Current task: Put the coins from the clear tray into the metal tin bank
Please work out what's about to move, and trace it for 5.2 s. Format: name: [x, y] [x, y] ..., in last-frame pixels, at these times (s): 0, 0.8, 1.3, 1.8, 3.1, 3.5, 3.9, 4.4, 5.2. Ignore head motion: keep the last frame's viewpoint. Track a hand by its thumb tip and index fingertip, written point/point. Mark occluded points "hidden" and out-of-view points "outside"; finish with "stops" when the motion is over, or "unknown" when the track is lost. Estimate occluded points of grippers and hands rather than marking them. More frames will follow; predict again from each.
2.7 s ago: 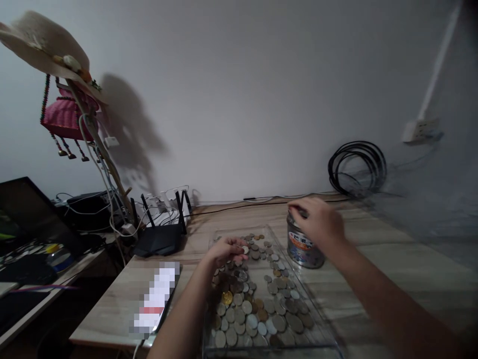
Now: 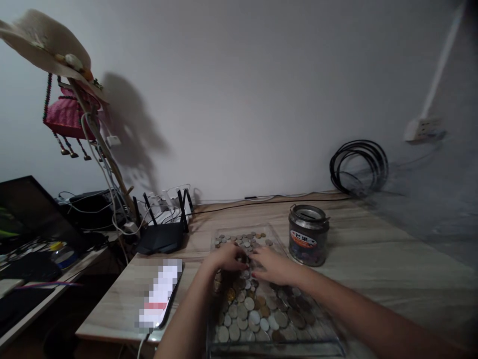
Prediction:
silver coin: hidden hidden hidden [285, 329] [303, 209] hidden hidden hidden hidden
silver coin: hidden hidden hidden hidden hidden [248, 247] [268, 220] [299, 204] hidden
silver coin: hidden hidden hidden hidden hidden hidden hidden [251, 248] [302, 208]
left hand: [248, 271]/[249, 259] [240, 273]/[239, 281] [248, 268]/[245, 275] [254, 264]/[253, 268] [252, 247]/[252, 251] [253, 245]/[256, 241] [250, 256]/[258, 247] [253, 247]/[250, 253] [252, 251]/[253, 238]
right hand: [254, 276]/[249, 264] [270, 341]/[252, 303] [279, 336]/[260, 330] [295, 333]/[287, 334] [304, 207]/[305, 206] [250, 250]/[248, 248] [272, 222]/[268, 220] [296, 206]/[295, 205] [306, 208]/[305, 208]

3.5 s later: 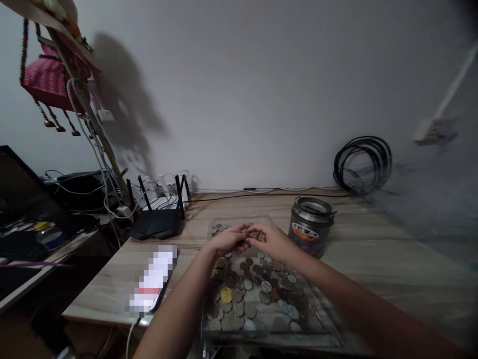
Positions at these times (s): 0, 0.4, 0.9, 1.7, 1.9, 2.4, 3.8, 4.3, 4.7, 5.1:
silver coin: [247, 236] [272, 210] [306, 195] hidden hidden hidden hidden hidden hidden hidden
silver coin: hidden hidden [250, 237] [308, 200] [311, 204] hidden hidden hidden hidden hidden
left hand: [253, 235]/[256, 231] [249, 245]/[257, 237] [253, 237]/[248, 242] [251, 241]/[252, 228] [251, 237]/[248, 236] [251, 236]/[246, 235] [261, 274]/[255, 259] [275, 288]/[261, 276] [268, 283]/[263, 281] [270, 311]/[263, 302]
right hand: [249, 240]/[247, 238] [276, 212]/[271, 210] [303, 197]/[301, 196] [312, 199]/[311, 200] [312, 203]/[312, 205] [253, 236]/[246, 236] [278, 317]/[261, 279] [294, 321]/[280, 300] unknown

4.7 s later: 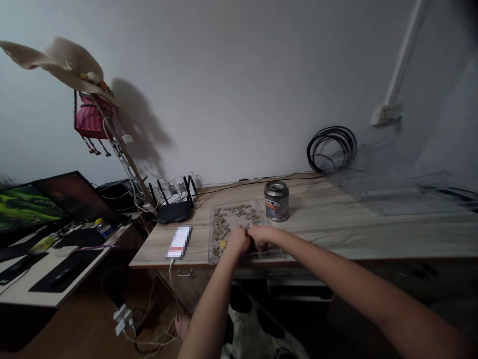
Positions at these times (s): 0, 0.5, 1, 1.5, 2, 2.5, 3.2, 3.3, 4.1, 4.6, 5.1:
handful of coins: hidden hidden hidden [227, 237] [234, 227] [240, 229] stops
silver coin: hidden hidden hidden [230, 228] [243, 201] [275, 184] hidden hidden hidden hidden hidden
silver coin: hidden hidden hidden hidden hidden [241, 224] [243, 200] [263, 182] hidden hidden hidden
silver coin: hidden hidden hidden hidden hidden hidden hidden hidden [243, 221] [276, 180] hidden
left hand: [248, 235]/[247, 236] [247, 247]/[246, 245] [238, 235]/[239, 238] [226, 229]/[233, 226] [234, 222]/[235, 217] [240, 219]/[244, 230] [240, 224]/[241, 226] [242, 223]/[242, 224] [246, 225]/[245, 231] stops

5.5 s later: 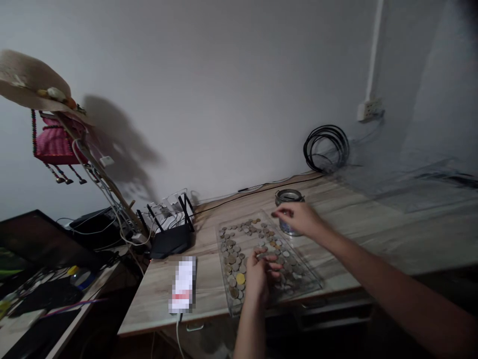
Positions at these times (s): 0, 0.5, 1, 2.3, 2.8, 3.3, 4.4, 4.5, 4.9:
left hand: [268, 256]/[264, 251] [247, 247]/[258, 247] [250, 247]/[261, 247] [261, 269]/[254, 250] [259, 275]/[254, 266] [259, 285]/[256, 275] [266, 294]/[269, 288] [267, 294]/[273, 286] [259, 288]/[267, 284]
right hand: [275, 213]/[274, 215] [271, 212]/[270, 214] [276, 200]/[277, 201] [261, 274]/[251, 256] [283, 282]/[262, 258] [282, 293]/[267, 277] [277, 293]/[269, 287] [279, 296]/[273, 287] [278, 300]/[272, 288]

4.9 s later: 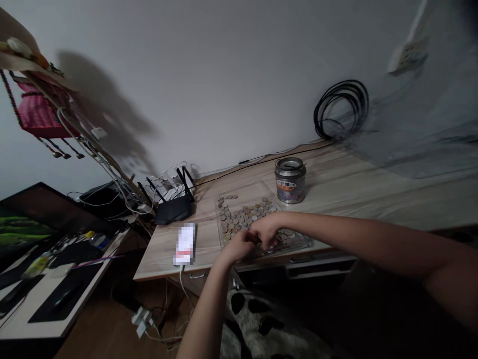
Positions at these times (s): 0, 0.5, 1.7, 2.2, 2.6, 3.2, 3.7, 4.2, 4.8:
handful of coins: [252, 239] [243, 234] [240, 231] [240, 232] [243, 232] [246, 229] stops
silver coin: hidden hidden [239, 222] [239, 208] [288, 158] hidden hidden hidden hidden
silver coin: hidden hidden hidden hidden hidden [244, 222] [251, 199] [289, 159] hidden
left hand: [251, 247]/[259, 243] [245, 233]/[247, 230] [236, 222]/[240, 219] [237, 221]/[240, 220] [241, 221]/[246, 218] [239, 217]/[251, 218] [246, 218]/[252, 219] [251, 226]/[249, 218] [248, 214]/[252, 222]
right hand: [267, 255]/[264, 247] [258, 248]/[264, 242] [242, 230]/[240, 228] [240, 207]/[240, 209] [288, 156]/[289, 157] [266, 180]/[265, 179] [254, 197]/[253, 197] [289, 162]/[288, 161] [247, 221]/[245, 224]

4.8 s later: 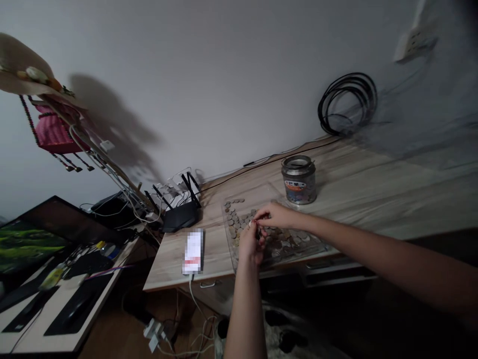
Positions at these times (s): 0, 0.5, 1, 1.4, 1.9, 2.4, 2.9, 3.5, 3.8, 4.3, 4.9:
silver coin: [252, 222] [270, 178] [297, 159] hidden hidden hidden hidden hidden hidden hidden hidden
silver coin: hidden hidden [258, 223] [259, 221] [291, 155] [293, 162] hidden hidden hidden hidden hidden
silver coin: hidden hidden hidden hidden hidden [257, 224] [257, 215] [289, 155] hidden hidden hidden
silver coin: hidden hidden hidden hidden hidden hidden hidden hidden [257, 229] [253, 226] [294, 158]
left hand: [256, 217]/[261, 226] [260, 226]/[262, 225] [264, 222]/[261, 227] [264, 222]/[263, 226] [264, 230]/[259, 223] [262, 221]/[265, 225] [262, 220]/[266, 227] [263, 232]/[260, 221] [261, 222]/[260, 221] [256, 221]/[258, 220] [249, 225]/[254, 222]
right hand: [256, 225]/[254, 228] [275, 177]/[273, 177] [298, 159]/[297, 158] [261, 220]/[258, 220] [292, 159]/[291, 158] [293, 162]/[292, 163] [261, 218]/[256, 218] [291, 158]/[289, 157] [286, 165]/[284, 165] [255, 228]/[254, 230] [294, 159]/[291, 163]

